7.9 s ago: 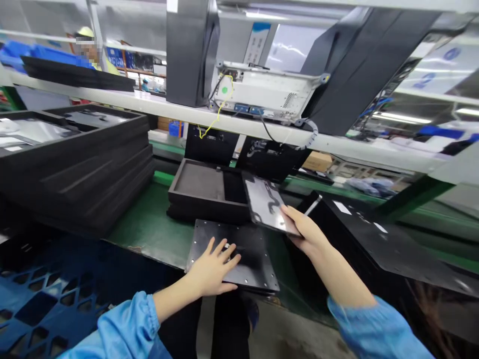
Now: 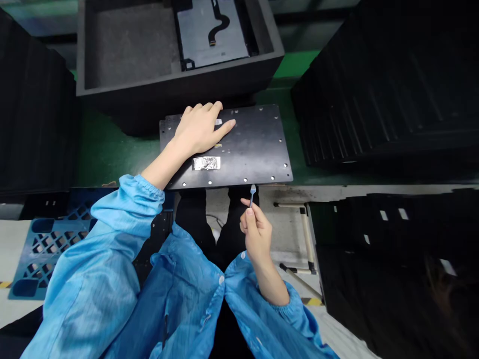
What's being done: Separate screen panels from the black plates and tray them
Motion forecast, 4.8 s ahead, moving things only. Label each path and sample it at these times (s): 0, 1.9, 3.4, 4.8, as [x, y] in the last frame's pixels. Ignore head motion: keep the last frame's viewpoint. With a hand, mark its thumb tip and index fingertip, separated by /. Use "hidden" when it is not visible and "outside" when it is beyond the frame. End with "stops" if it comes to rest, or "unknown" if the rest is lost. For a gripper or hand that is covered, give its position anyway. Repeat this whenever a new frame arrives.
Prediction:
screen panel with flex cable: hidden hidden [261, 57] [83, 55]
black plate with white label: [227, 148] [234, 145] [217, 162] [212, 162]
left hand: [232, 123]/[221, 112] [230, 148]/[233, 141] [228, 191]/[235, 164] [229, 185]/[234, 158]

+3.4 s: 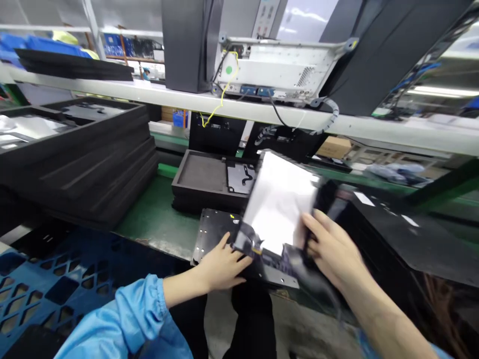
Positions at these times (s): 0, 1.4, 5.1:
screen panel with flex cable: [277, 207] [194, 172] hidden
black plate with white label: [239, 249] [236, 247] outside
left hand: [245, 281]/[254, 256] [247, 275]/[254, 251] outside
right hand: [300, 215]/[306, 224] [189, 169]/[192, 171] unknown

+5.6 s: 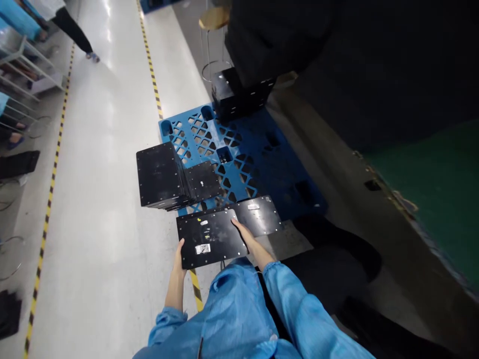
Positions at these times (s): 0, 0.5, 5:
black plate with white label: [211, 237] [199, 232] [219, 233]
left hand: [185, 238]/[191, 237] [173, 234]/[179, 233] [215, 213]/[212, 202]

